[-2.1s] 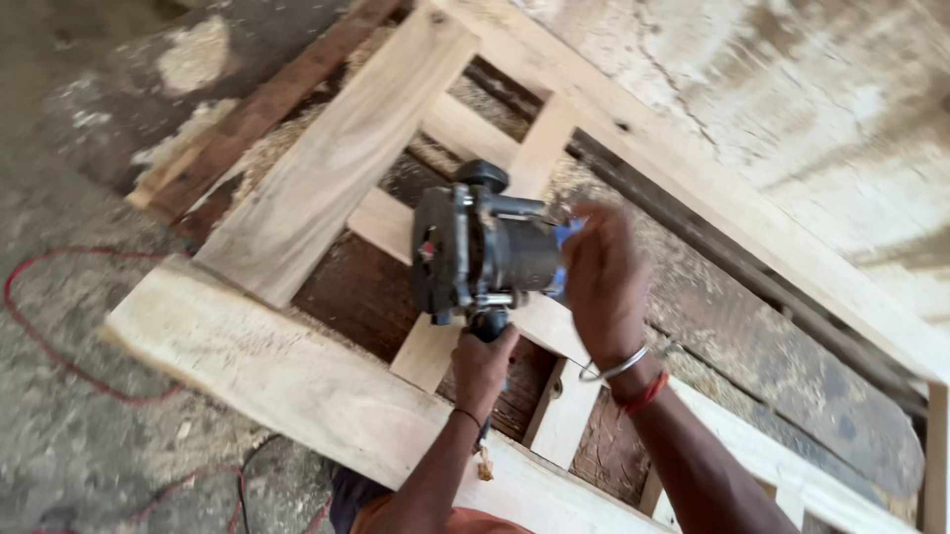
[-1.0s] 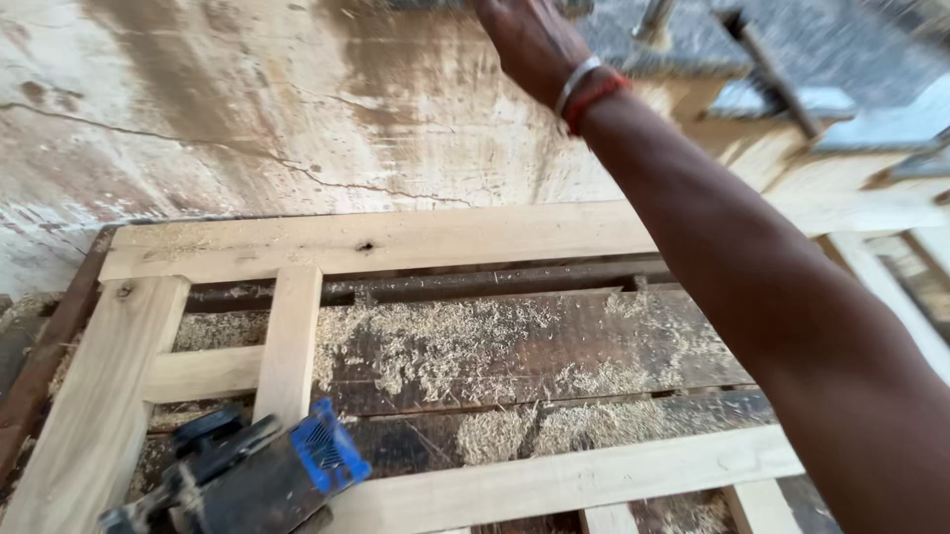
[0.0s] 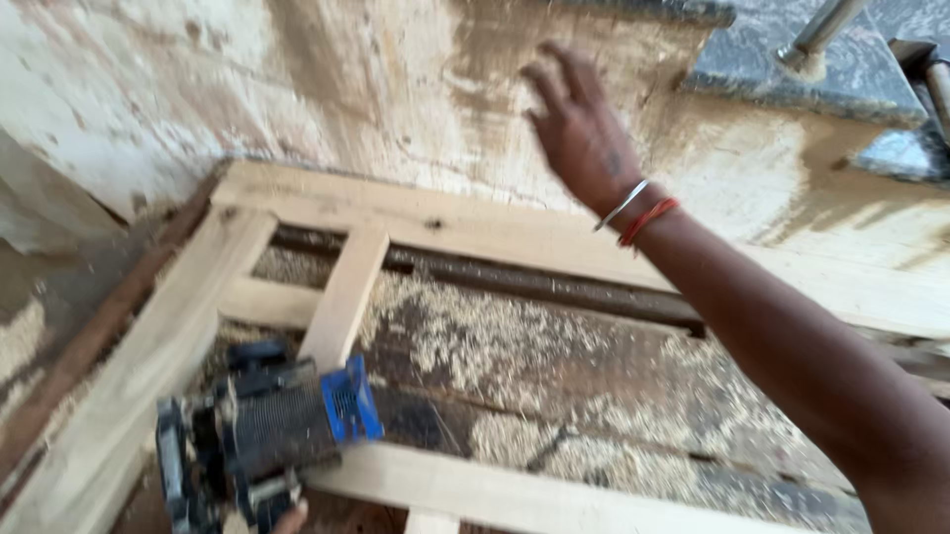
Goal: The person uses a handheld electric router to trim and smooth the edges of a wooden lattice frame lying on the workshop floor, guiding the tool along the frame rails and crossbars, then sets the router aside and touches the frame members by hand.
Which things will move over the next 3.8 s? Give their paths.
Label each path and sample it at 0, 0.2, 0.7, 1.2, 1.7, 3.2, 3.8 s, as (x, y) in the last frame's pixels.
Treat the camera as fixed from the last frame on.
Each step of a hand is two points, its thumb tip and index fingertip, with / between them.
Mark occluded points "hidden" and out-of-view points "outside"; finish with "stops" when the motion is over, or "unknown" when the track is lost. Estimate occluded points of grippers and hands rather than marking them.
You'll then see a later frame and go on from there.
blue and black electric router: (267, 427) (284, 425) (335, 408) (338, 419) (334, 433) (421, 483) (457, 439)
left hand: (300, 485)/(291, 517) (315, 494)/(306, 525) (365, 477)/(369, 495) (267, 512)/(290, 510) (296, 325)/(295, 335) (304, 474)/(308, 479) (341, 436)/(337, 425)
right hand: (526, 113)/(526, 71) (471, 201)/(460, 168) (379, 467)/(380, 442) outside/(347, 526) outside (516, 486)/(516, 451) (518, 465)/(495, 428)

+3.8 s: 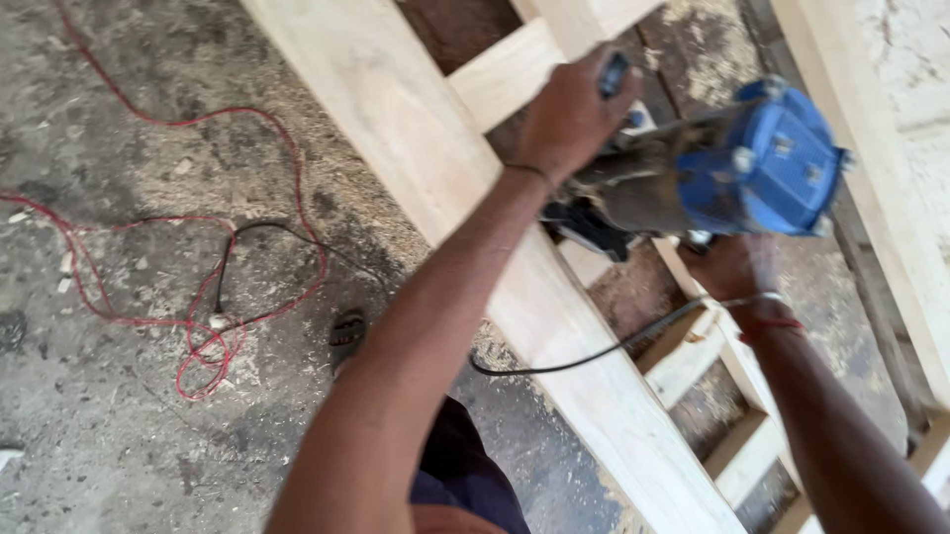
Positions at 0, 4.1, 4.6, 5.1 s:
blue and black electric router: (690, 175) (729, 104) (722, 112) (668, 144)
right hand: (679, 238)/(694, 198) (712, 188)/(735, 166) (704, 192)/(720, 171) (681, 202)/(698, 162)

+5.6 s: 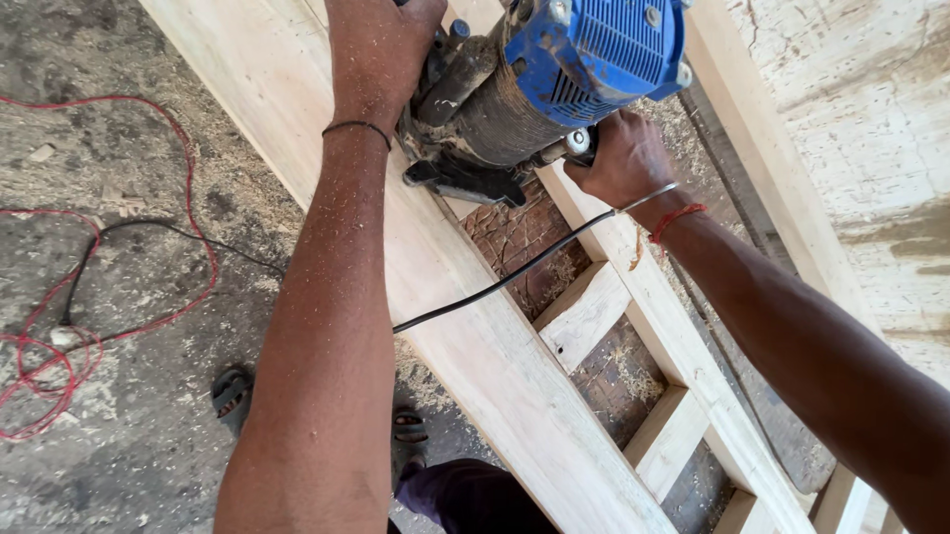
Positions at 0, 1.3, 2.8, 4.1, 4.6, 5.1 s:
blue and black electric router: (531, 92) (534, 92) (531, 83) (535, 58) (545, 55) (544, 57)
left hand: outside (430, 1)/(411, 16) outside/(410, 19) outside unknown
right hand: (570, 163)/(590, 121) (568, 165)/(585, 133) (563, 159)/(581, 119) (556, 148)/(573, 118) (562, 139)/(578, 119) (561, 132)/(577, 114)

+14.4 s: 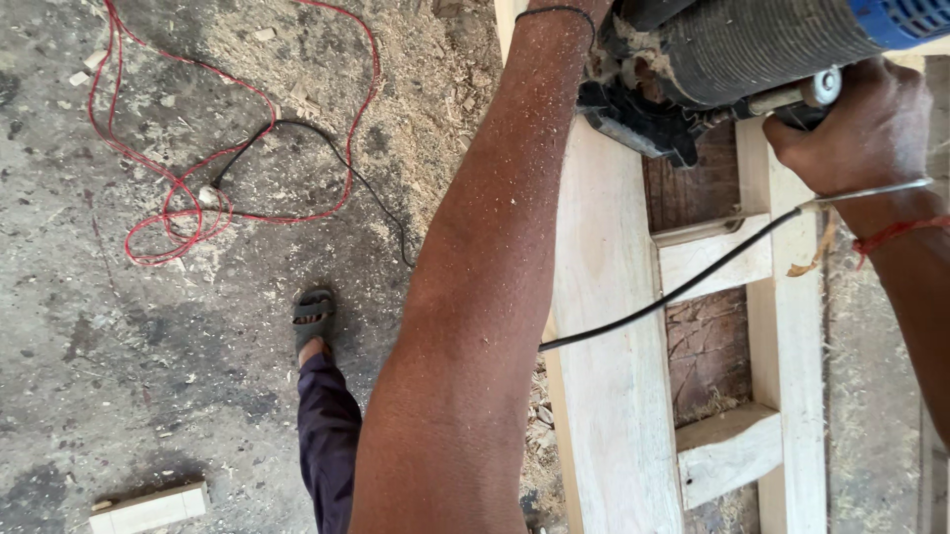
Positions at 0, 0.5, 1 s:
blue and black electric router: (757, 52) (770, 55) (774, 79)
right hand: (777, 115)/(817, 90) (769, 138)/(804, 119) (761, 158)/(799, 131)

